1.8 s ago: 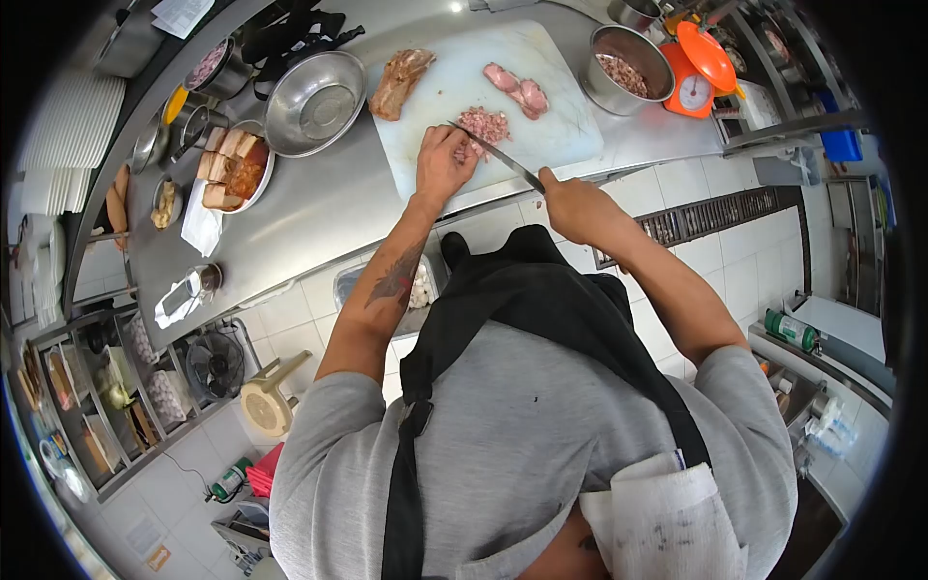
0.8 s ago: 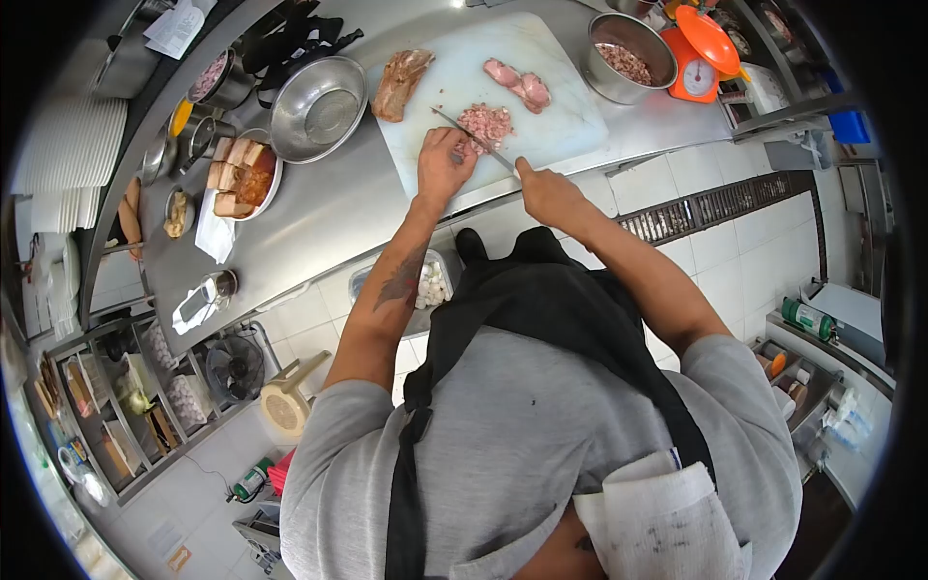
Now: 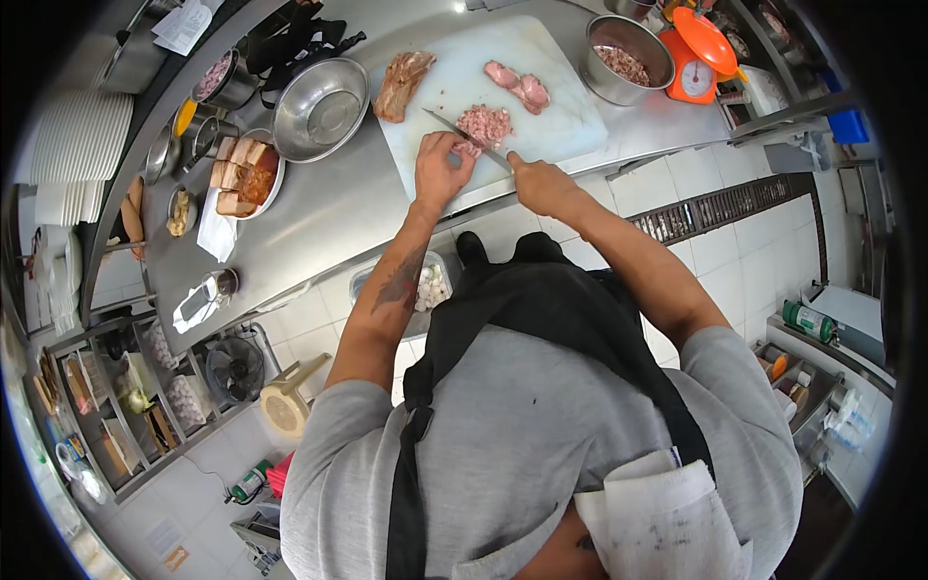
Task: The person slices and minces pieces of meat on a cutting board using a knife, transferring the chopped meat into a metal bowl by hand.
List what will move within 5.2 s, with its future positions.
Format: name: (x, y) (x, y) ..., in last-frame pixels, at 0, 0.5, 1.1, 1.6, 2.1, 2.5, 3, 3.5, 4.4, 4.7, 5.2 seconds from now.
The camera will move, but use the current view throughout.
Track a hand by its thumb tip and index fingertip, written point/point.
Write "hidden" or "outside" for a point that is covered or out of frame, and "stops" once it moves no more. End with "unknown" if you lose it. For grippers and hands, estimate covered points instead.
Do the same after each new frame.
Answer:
chef's knife with yellow handle: (483, 148) (483, 152) (499, 168) (481, 144) (482, 154) (496, 166) (476, 149) (473, 154) (487, 174) (473, 160) (463, 154)
left hand: (468, 152)/(465, 145) (465, 153)/(461, 146) (460, 155)/(457, 150) (460, 161)/(457, 149) (466, 158)/(464, 149) (463, 158)/(460, 150) (456, 161)/(454, 151) (456, 161)/(458, 153) (456, 161)/(455, 153) (450, 164)/(449, 156) (450, 163)/(448, 158)
right hand: (528, 180)/(517, 158) (530, 189)/(520, 170) (549, 206)/(542, 183) (522, 175)/(516, 163) (529, 189)/(522, 170) (544, 201)/(537, 182) (519, 182)/(512, 161) (514, 184)/(510, 170) (528, 208)/(526, 194) (518, 187)/(511, 171) (506, 180)/(502, 168)

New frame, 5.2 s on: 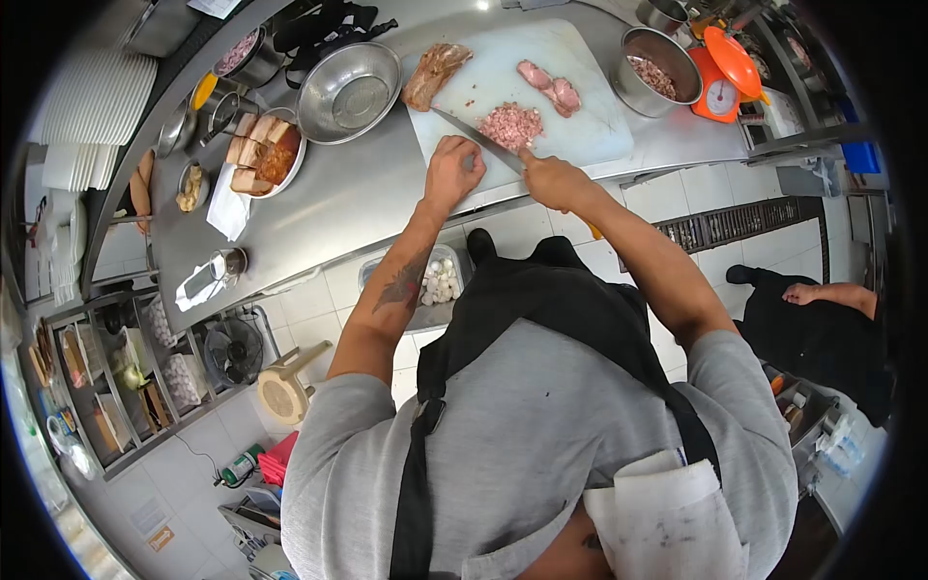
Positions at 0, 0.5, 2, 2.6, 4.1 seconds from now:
chef's knife with yellow handle: (494, 149) (499, 160) (545, 146) (506, 154) (583, 166)
pile of minced meat: (510, 126) (510, 126) (504, 136) (488, 133) hidden
left hand: (478, 157)/(478, 152) (478, 162)/(478, 156) (492, 123)/(472, 98) (509, 119)/(501, 102) (508, 125)/(511, 119)
right hand: (535, 179)/(531, 167) (538, 191)/(532, 180) (572, 194)/(573, 171) (511, 184)/(515, 188) (605, 208)/(604, 212)

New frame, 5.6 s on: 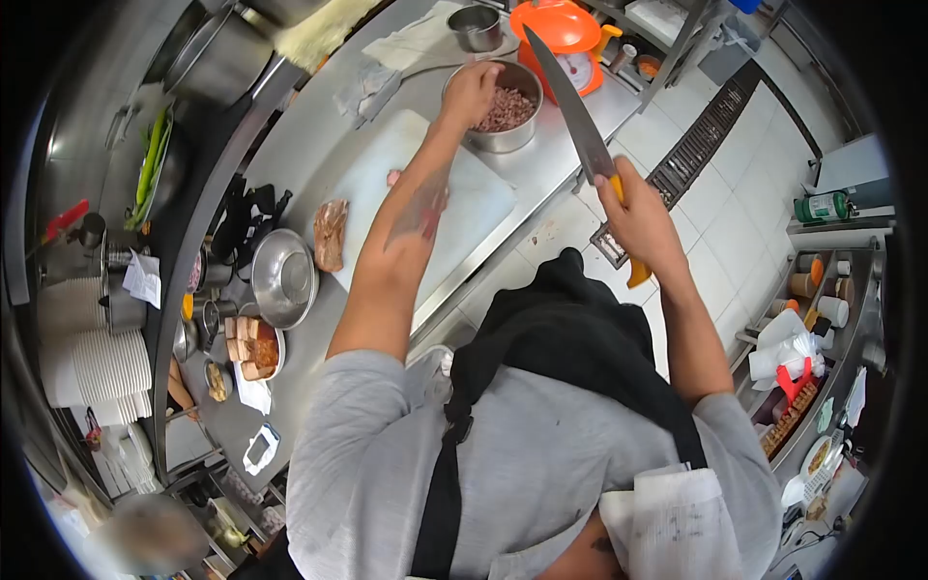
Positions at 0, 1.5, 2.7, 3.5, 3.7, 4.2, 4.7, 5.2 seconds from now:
chef's knife with yellow handle: (587, 139) (466, 227) (457, 254) (444, 245) (447, 251) (442, 250) (426, 244) (430, 247)
larger piece of raw pink meat: hidden (412, 220) (426, 244) (425, 246) (425, 246) (425, 247) (423, 242) (420, 240)
left hand: (493, 68)/(499, 72) (392, 233)/(406, 206) (416, 251)/(415, 241) (418, 251)/(411, 243) stops
right hand: (596, 179)/(614, 183) (492, 257)/(506, 245) (505, 277)/(505, 266) (491, 265)/(488, 248) (495, 273)/(490, 257) (485, 271)/(484, 253) (469, 261)/(466, 247) (474, 265)/(469, 250)

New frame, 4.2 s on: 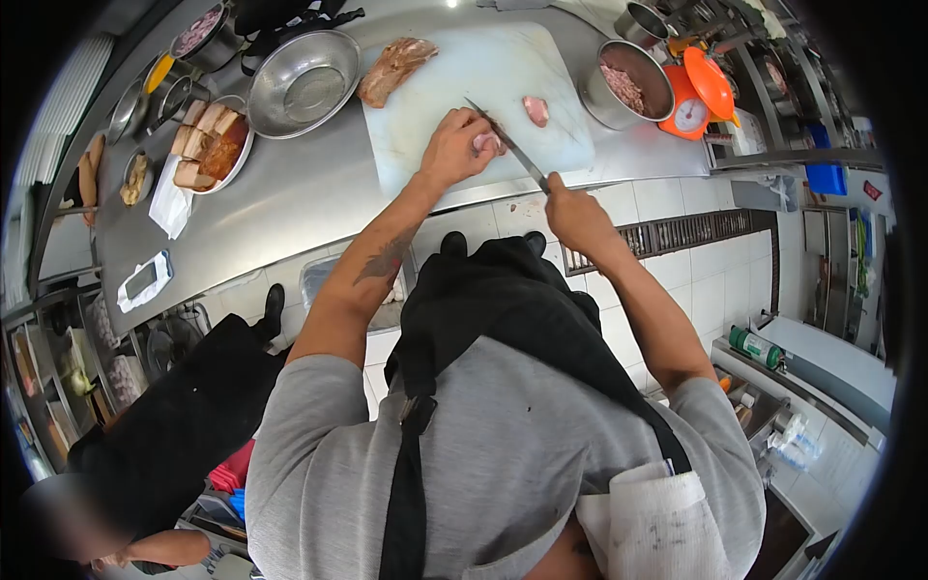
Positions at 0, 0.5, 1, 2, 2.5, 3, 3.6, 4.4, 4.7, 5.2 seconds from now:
chef's knife with yellow handle: (521, 157) (503, 142) (503, 147) (515, 153) (503, 139) (489, 133) (487, 140) (486, 139) (497, 141) (484, 136)
right hand: (553, 203)/(557, 187) (536, 185)/(538, 171) (536, 191)/(536, 175) (551, 193)/(554, 179) (538, 175)/(538, 163) (525, 170)/(521, 160) (525, 183)/(522, 169) (523, 174)/(520, 162) (536, 175)/(536, 165) (522, 167)/(519, 157)

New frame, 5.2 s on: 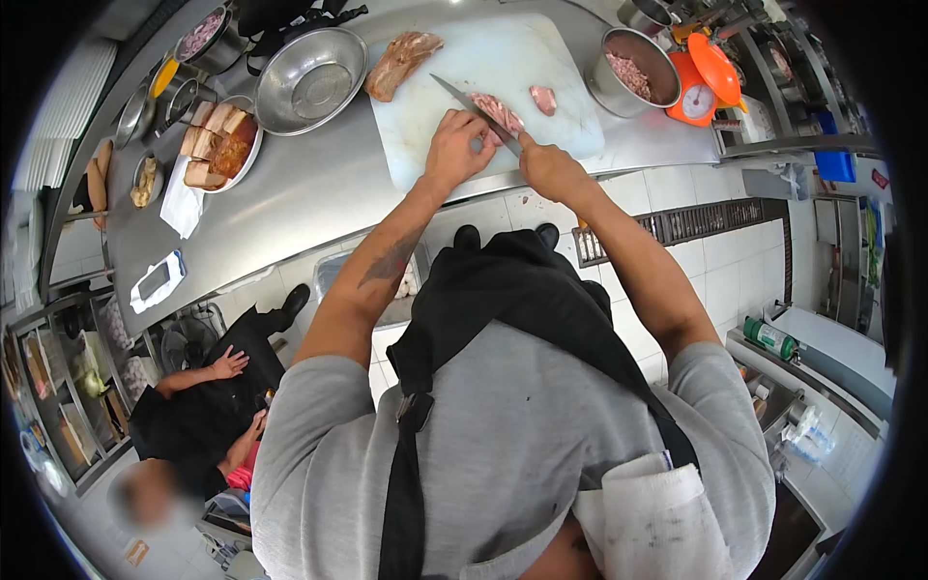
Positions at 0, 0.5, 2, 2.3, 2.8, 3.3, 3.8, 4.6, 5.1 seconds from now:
chef's knife with yellow handle: (493, 126) (498, 134) (488, 130) (506, 136) (489, 125) (487, 128) (589, 143) (573, 142) (582, 150)
left hand: (490, 138)/(489, 131) (488, 142)/(488, 135) (485, 142)/(484, 135) (474, 137)/(475, 130) (474, 138)/(475, 132) (475, 139)/(474, 135) (490, 136)/(537, 109) (510, 102)/(500, 85) (524, 134)/(523, 105)
right hand: (532, 156)/(528, 145) (536, 175)/(535, 163) (526, 164)/(522, 151) (554, 171)/(549, 156) (536, 158)/(526, 139) (533, 161)/(521, 138) (605, 176)/(601, 174) (586, 176)/(586, 173) (598, 184)/(600, 189)

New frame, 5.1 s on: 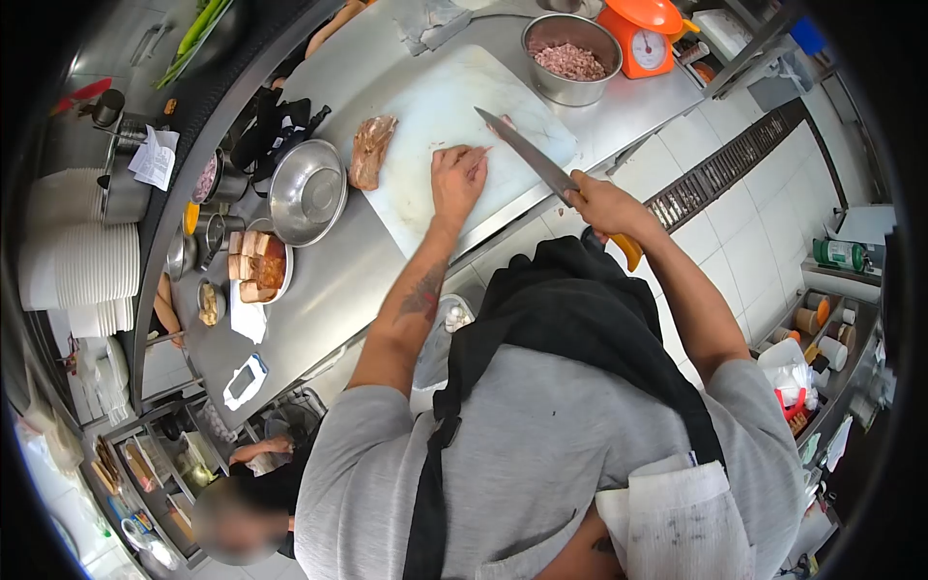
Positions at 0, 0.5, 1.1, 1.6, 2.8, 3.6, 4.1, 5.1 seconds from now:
chef's knife with yellow handle: (542, 165) (543, 144) (535, 171) (514, 159) (486, 168) (488, 171) (484, 173) (492, 177)
left hand: (495, 170)/(483, 144) (486, 137)/(480, 137) (431, 151)/(423, 148) (489, 174)/(477, 152) (478, 178)/(468, 165) (464, 170)/(457, 163) stops
right hand: (569, 192)/(577, 194) (569, 174)/(577, 177) (564, 199)/(571, 197) (541, 187)/(551, 184) (525, 193)/(526, 179) (526, 195)/(525, 182) (529, 200)/(526, 187) (542, 200)/(537, 187)

